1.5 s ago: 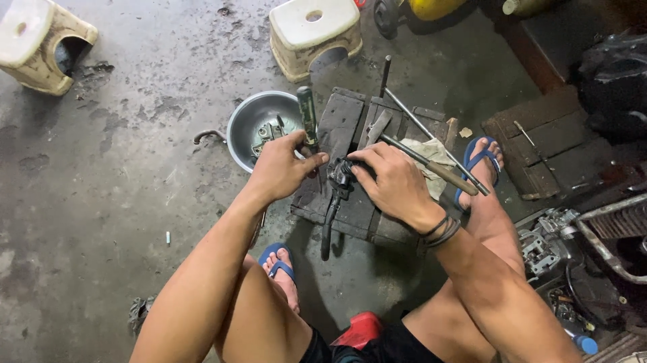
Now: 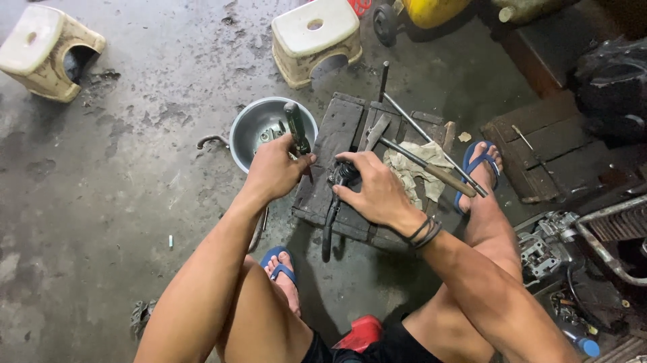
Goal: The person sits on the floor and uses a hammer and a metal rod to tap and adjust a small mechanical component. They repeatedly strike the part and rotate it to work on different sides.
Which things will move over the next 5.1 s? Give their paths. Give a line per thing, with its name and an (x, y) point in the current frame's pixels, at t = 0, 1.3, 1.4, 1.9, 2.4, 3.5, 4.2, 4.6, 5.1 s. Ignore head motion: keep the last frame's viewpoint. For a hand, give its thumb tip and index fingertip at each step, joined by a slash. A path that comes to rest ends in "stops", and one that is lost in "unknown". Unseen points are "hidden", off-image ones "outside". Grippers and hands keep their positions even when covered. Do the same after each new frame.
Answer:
green-handled screwdriver: (301, 143) (291, 148) (292, 147) (300, 146) (295, 143) (299, 141) (354, 207) (396, 239) (367, 229)
left hand: (311, 159)/(303, 155) (304, 156)/(295, 155) (305, 158)/(298, 156) (314, 154)/(307, 153) (309, 154)/(301, 150) (317, 149)/(311, 149) (353, 217)/(348, 200) (339, 195)/(359, 150) (337, 201)/(338, 143)
right hand: (335, 191)/(338, 156) (344, 194)/(347, 161) (345, 194)/(349, 162) (335, 181)/(347, 163) (353, 173)/(346, 160) (352, 173)/(343, 159) (360, 215)/(364, 197) (401, 251)/(395, 239) (364, 242)/(367, 214)

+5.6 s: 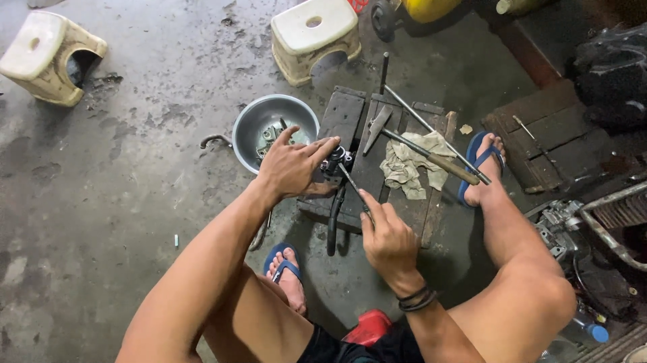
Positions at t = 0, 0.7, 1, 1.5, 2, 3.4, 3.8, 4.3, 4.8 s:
green-handled screwdriver: (364, 202) (384, 183) (384, 177) (378, 142) (384, 156) (382, 160) (398, 151) (411, 145) (414, 146)
left hand: (339, 187)/(336, 138) (340, 185)/(340, 137) (338, 188)/(341, 137) (338, 189)/(337, 141) (339, 189)/(338, 138) (342, 190)/(346, 140) (334, 191)/(338, 138) (343, 194)/(339, 141) (326, 180)/(328, 141)
right hand: (365, 215)/(362, 191) (379, 191)/(380, 176) (383, 182)/(377, 171) (376, 146)/(379, 139) (374, 152)/(398, 156) (376, 157)/(400, 157) (393, 158)/(403, 152) (408, 153)/(411, 142) (413, 153)/(414, 143)

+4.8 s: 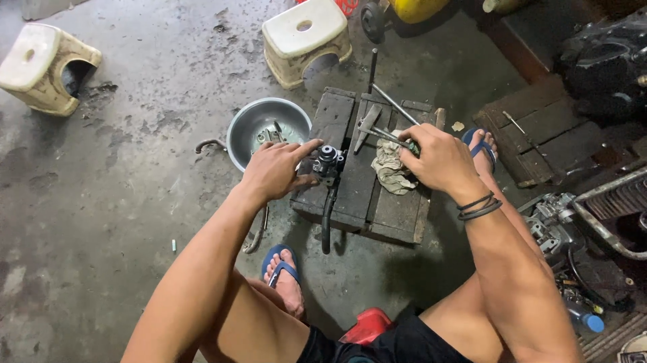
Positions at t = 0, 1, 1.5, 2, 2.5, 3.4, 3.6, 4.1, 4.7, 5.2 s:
green-handled screwdriver: (402, 143) (378, 181) (378, 181) (373, 187) (405, 149) (400, 136) (399, 139) (356, 133) (323, 133) (319, 130)
left hand: (317, 179)/(318, 141) (331, 188)/(319, 142) (332, 185)/(315, 146) (333, 186)/(314, 146) (334, 192)/(320, 139) (331, 181)/(327, 168) (330, 182)/(325, 168) (329, 180)/(325, 166) (335, 156)/(333, 122) (336, 141)/(328, 130)
right hand: (401, 150)/(402, 140) (381, 184)/(376, 181) (380, 181)/(375, 180) (372, 191)/(370, 186) (398, 166)/(402, 143) (411, 140)/(429, 113) (401, 129)/(419, 101) (345, 128)/(367, 102) (304, 139)/(317, 114) (344, 163)/(341, 150)

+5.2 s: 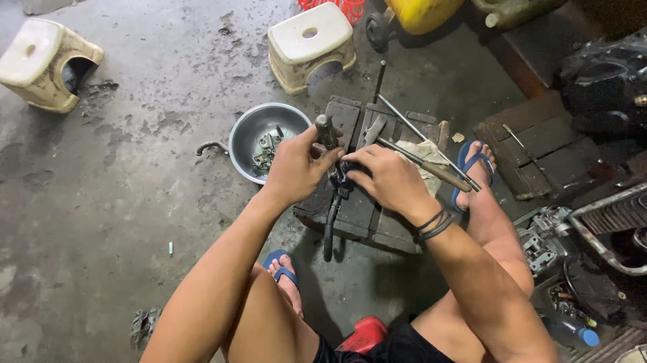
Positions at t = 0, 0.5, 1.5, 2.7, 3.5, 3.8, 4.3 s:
green-handled screwdriver: (329, 141) (266, 135) (291, 146) (295, 149) (294, 147) stops
left hand: (345, 153)/(337, 141) (271, 131)/(262, 113) (252, 130)/(272, 123) (257, 139)/(279, 127) (266, 135)/(291, 136) (265, 138)/(291, 137) (270, 129)/(294, 133)
right hand: (350, 174)/(348, 161) (347, 169)/(350, 158) (347, 167)/(349, 159) (345, 168)/(348, 160) (346, 166)/(347, 159) (360, 161)/(358, 153) (422, 144)/(430, 136)

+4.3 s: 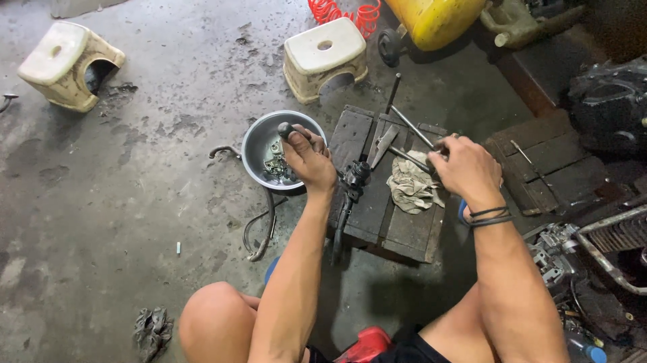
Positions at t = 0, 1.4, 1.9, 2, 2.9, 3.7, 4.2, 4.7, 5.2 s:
green-handled screwdriver: (306, 149) (308, 158) (309, 157) (309, 158) (333, 167) (290, 150) (295, 150) (276, 163) (303, 155)
hammer with wooden grip: (421, 164) (412, 164) (409, 167) (407, 166) (412, 165) (413, 169) stops
left hand: (287, 133)/(310, 138) (298, 133)/(314, 146) (299, 132)/(311, 141) (296, 135)/(310, 144) (337, 185)/(334, 168) (289, 126)/(299, 145) (304, 127)/(305, 143) (271, 134)/(283, 146) (298, 127)/(312, 137)
right hand: (431, 155)/(439, 147) (420, 177)/(429, 168) (420, 190)/(422, 172) (422, 188)/(421, 170) (426, 180)/(424, 163) (424, 189)/(422, 168) (355, 200)/(347, 178) (367, 194)/(355, 187) (356, 206)/(354, 186)

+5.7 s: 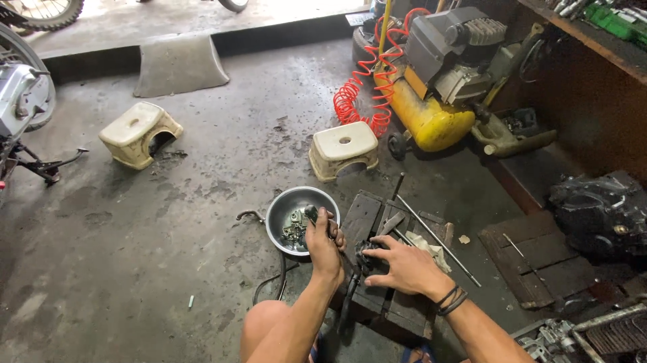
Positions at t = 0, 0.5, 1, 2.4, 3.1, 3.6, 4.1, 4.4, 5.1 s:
green-handled screwdriver: (326, 230) (333, 230) (329, 231) (332, 231) (324, 227) (322, 229) (322, 240) (322, 241) (326, 246)
left hand: (320, 210)/(330, 217) (332, 213)/(336, 224) (328, 211)/(330, 224) (325, 213)/(334, 222) (321, 209)/(330, 217) (325, 207)/(326, 219) (289, 220)/(312, 220) (284, 223)/(312, 220) (287, 233)/(316, 228)
right hand: (364, 283)/(367, 255) (362, 279)/(363, 253) (360, 279)/(363, 252) (365, 276)/(365, 254) (369, 272)/(368, 255) (371, 269)/(368, 255) (373, 267)/(371, 255) (371, 263)/(369, 246) (361, 269)/(366, 250)

